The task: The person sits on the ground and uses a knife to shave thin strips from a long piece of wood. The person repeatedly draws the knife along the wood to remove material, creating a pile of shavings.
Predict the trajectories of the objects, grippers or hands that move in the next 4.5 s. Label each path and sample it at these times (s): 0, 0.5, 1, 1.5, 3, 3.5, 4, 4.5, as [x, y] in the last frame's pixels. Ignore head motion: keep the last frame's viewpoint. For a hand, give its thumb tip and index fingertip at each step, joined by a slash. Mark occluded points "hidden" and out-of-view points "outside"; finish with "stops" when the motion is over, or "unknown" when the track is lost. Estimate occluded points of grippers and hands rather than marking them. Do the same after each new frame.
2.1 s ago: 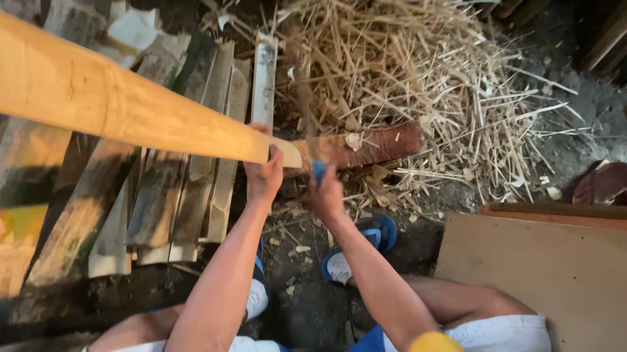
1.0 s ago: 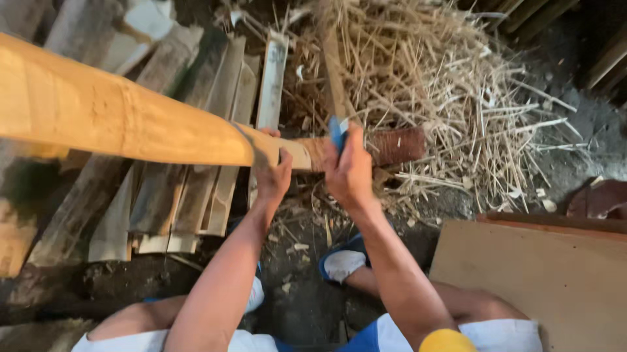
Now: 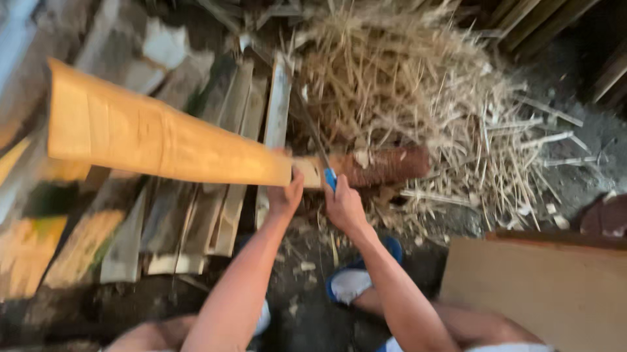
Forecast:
machete with blue handle: [316, 145] [315, 151] [312, 159] [318, 167] [300, 162] [295, 160] [304, 167] [317, 179]
yellowish split bamboo slat: [181, 147] [177, 133] [179, 130] [182, 134] [222, 142] outside hidden hidden
left hand: [295, 167]/[289, 153] [293, 163]/[286, 147] [292, 160]/[281, 143] [293, 160]/[284, 146] [287, 202]/[277, 189] [118, 109]/[93, 108] [257, 191]/[255, 190] [276, 193]/[264, 189]
right hand: [328, 175]/[336, 173] [326, 189]/[335, 177] [323, 191]/[333, 190] [323, 191]/[332, 191] [314, 204]/[325, 203] [309, 201]/[319, 202] [316, 213]/[325, 216] [322, 223]/[330, 228]

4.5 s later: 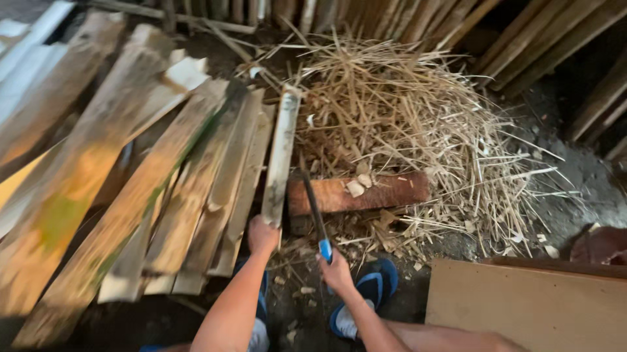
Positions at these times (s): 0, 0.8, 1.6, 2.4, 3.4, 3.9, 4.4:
machete with blue handle: [315, 208] [332, 194] [330, 210] [318, 150] [317, 187] [315, 194] [316, 192]
pale split bamboo slat: [280, 159] [292, 114] [245, 114] [294, 142] [294, 119] [276, 113] [290, 101]
left hand: [274, 222]/[262, 218] [287, 202]/[281, 181] [270, 146]/[262, 140] [319, 143]/[279, 112] [316, 130]/[272, 102] [306, 127]/[268, 101] [311, 121]/[273, 88]
right hand: [318, 253]/[326, 257] [324, 240]/[327, 247] [327, 240]/[333, 244] [329, 245]/[340, 225] [321, 231]/[334, 216] [321, 223]/[330, 221] [321, 219]/[332, 217]

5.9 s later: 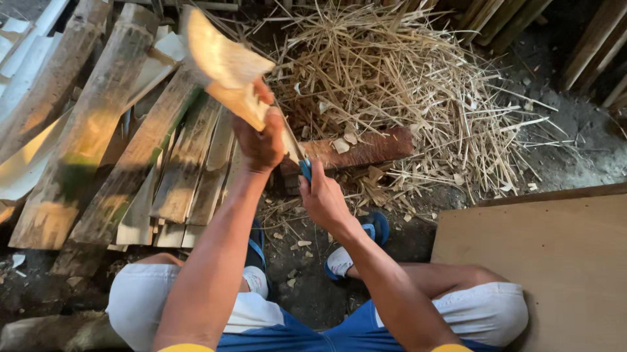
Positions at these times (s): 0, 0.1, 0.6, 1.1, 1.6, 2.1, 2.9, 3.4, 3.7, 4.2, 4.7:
machete with blue handle: [292, 137] [286, 124] [294, 142] [303, 155] [304, 160] [317, 171] [310, 114] [306, 126] [319, 156] [321, 164] [320, 162]
pale split bamboo slat: [245, 98] [239, 96] [234, 93] [228, 98] [233, 86] [232, 97] [256, 76] [244, 78] [235, 78] [245, 87] [227, 81]
left hand: [275, 112]/[260, 86] [268, 112]/[258, 83] [266, 104]/[255, 88] [261, 105]/[239, 78] [270, 110]/[251, 89] [269, 112]/[247, 86] [277, 94]/[277, 89] [262, 96]/[267, 95] [251, 93]/[264, 86] [262, 93]/[264, 107] [237, 86]/[259, 85]
right hand: [299, 178]/[309, 168] [303, 178]/[312, 166] [303, 175]/[315, 158] [313, 190]/[323, 186] [311, 185]/[321, 182] [323, 196]/[332, 192] [322, 184]/[332, 181] [321, 184]/[332, 182] [328, 192]/[336, 188] [327, 200]/[335, 195] [321, 193]/[332, 189]

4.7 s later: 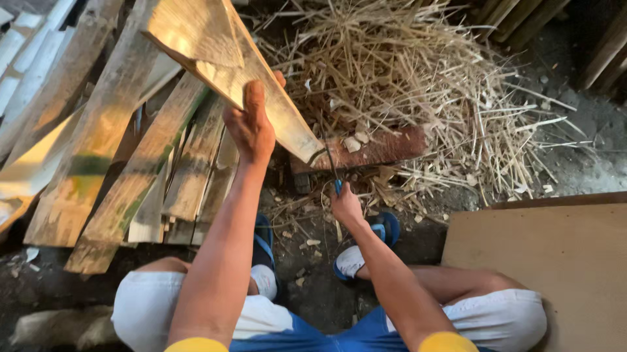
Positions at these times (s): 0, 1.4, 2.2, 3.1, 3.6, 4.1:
machete with blue handle: [330, 159] [320, 145] [332, 165] [345, 99] [333, 96] [319, 133]
pale split bamboo slat: [245, 78] [239, 71] [257, 94] [198, 127] stops
left hand: [255, 84]/[276, 82] [283, 87]/[231, 75] [282, 122]/[276, 101] [290, 142]/[275, 122] [294, 146]/[284, 130] [298, 152]/[286, 135]
right hand: [331, 191]/[342, 187] [322, 190]/[333, 182] [339, 207]/[346, 207] [340, 165]/[349, 156] [342, 150]/[345, 151] [330, 177]/[341, 167]

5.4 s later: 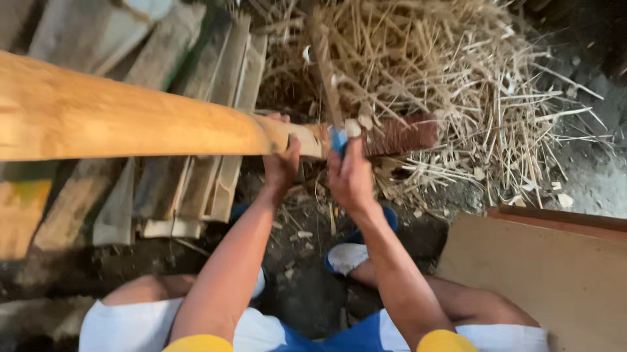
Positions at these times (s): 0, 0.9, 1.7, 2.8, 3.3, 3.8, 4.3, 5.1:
machete with blue handle: [328, 88] [319, 152] [323, 151] [318, 131] [304, 157] [308, 148] [266, 80] [312, 132]
pale split bamboo slat: [171, 125] [170, 127] [235, 67] [240, 94] [243, 94] [223, 82] [222, 86] [222, 76]
left hand: [295, 142]/[284, 123] [293, 144]/[281, 124] [289, 117]/[267, 99] [277, 104]/[221, 63] [277, 100]/[235, 53] [267, 97]/[213, 38] [250, 107]/[223, 44] [270, 101]/[241, 54]
right hand: [338, 160]/[350, 147] [323, 181]/[334, 181] [328, 195]/[342, 189] [327, 199]/[338, 187] [310, 200]/[323, 186] [314, 183]/[324, 178] [290, 175]/[304, 152] [323, 168]/[330, 161]

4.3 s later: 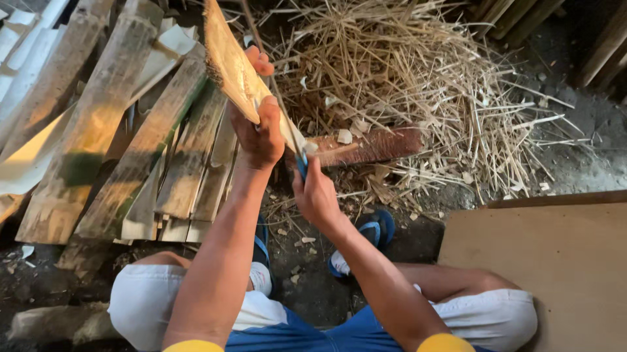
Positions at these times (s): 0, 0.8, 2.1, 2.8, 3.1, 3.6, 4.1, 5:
machete with blue handle: [276, 93] [315, 143] [317, 116] [320, 166] [318, 173] [321, 171] [329, 144] [323, 164]
pale split bamboo slat: [247, 86] [245, 85] [250, 88] [206, 107] [267, 99] [302, 87] [268, 84] [262, 80]
left hand: [266, 101]/[249, 58] [280, 102]/[259, 71] [283, 109]/[250, 83] [245, 112]/[220, 90] [295, 114]/[276, 81] [313, 108]/[299, 80] [276, 105]/[270, 76] [262, 96]/[268, 74]
right hand: [296, 170]/[307, 150] [325, 174]/[331, 168] [324, 152]/[332, 143] [328, 193]/[338, 187] [317, 193]/[329, 185] [321, 190]/[330, 181] [330, 169]/[339, 163] [327, 185]/[338, 179]

